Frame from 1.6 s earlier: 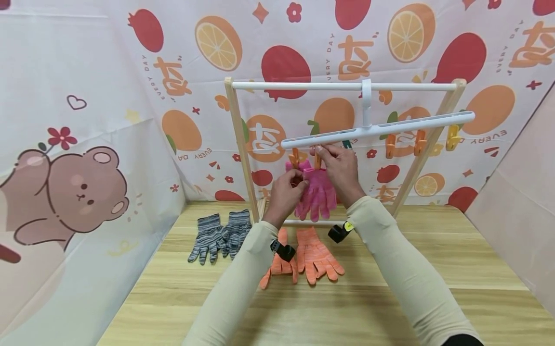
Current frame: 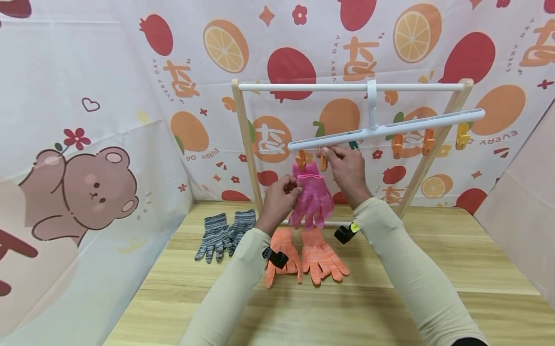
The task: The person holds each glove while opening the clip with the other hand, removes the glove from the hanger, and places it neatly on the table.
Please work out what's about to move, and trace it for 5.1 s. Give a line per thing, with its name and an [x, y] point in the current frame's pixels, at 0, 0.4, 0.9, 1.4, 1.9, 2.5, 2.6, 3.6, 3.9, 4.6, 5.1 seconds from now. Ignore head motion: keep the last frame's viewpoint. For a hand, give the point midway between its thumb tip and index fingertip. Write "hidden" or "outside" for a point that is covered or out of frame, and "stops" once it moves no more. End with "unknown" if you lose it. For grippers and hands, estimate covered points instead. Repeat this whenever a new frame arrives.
pink knit glove: [310, 200] [308, 204] [305, 207] [303, 214] [299, 218] [288, 224] [286, 226] [270, 240] [262, 245] [246, 253] [229, 269]
left hand: [288, 188] [284, 189] [279, 193] [272, 198] [269, 201] [261, 204] [258, 205] [240, 217] [232, 220] [218, 229] [204, 244]

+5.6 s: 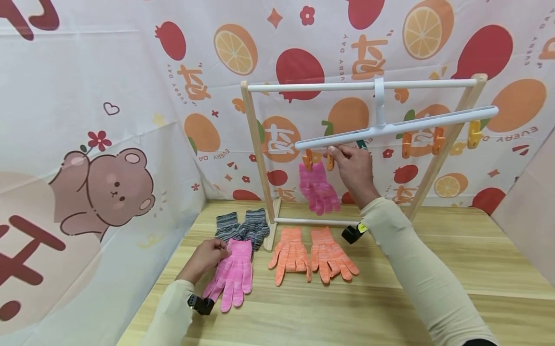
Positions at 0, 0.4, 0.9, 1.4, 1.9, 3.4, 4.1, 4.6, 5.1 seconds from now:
pink knit glove: [233, 274] [231, 281] [230, 284] [240, 289] stops
pink knit glove: [318, 188] [318, 188] [318, 188] [318, 188] [318, 188] [308, 184] [310, 188] stops
left hand: [212, 254] [210, 263] [208, 267] [237, 226] [280, 176] [286, 176] [283, 177] [288, 172] [288, 175]
right hand: [315, 146] [315, 146] [315, 146] [311, 146] [309, 147] [294, 159] [289, 149] stops

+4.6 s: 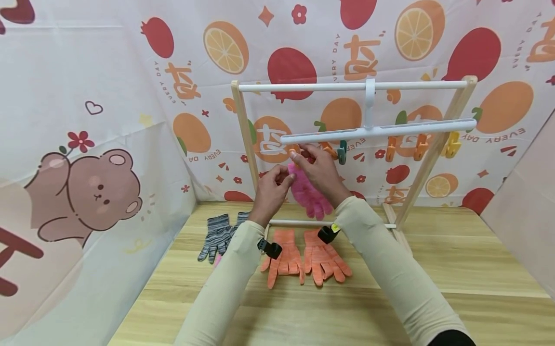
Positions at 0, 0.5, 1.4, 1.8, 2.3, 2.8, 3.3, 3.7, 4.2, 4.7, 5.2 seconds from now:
pink knit glove: [308, 191] [306, 193] [301, 198] [294, 199] [290, 201] [281, 205] [275, 207] [264, 208] [257, 210] [246, 214] [230, 219]
left hand: [280, 174] [280, 176] [276, 183] [270, 184] [265, 184] [256, 186] [249, 188] [239, 188] [232, 189] [217, 191] [202, 197]

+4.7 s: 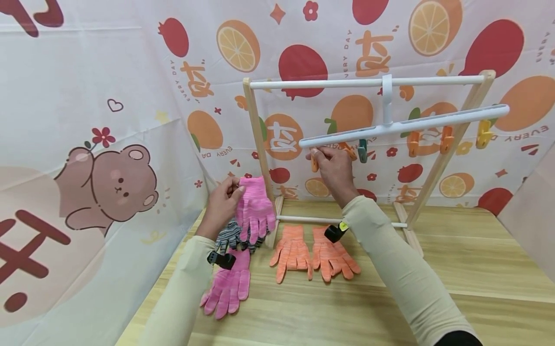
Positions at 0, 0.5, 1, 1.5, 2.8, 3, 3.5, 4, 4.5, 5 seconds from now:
pink knit glove: [256, 209] [241, 214] [219, 225] [207, 235] [197, 261] [197, 267] [198, 274] stops
left hand: [229, 187] [214, 192] [193, 203] [183, 212] [176, 241] [178, 245] [177, 253] [172, 255] [167, 235] [197, 228]

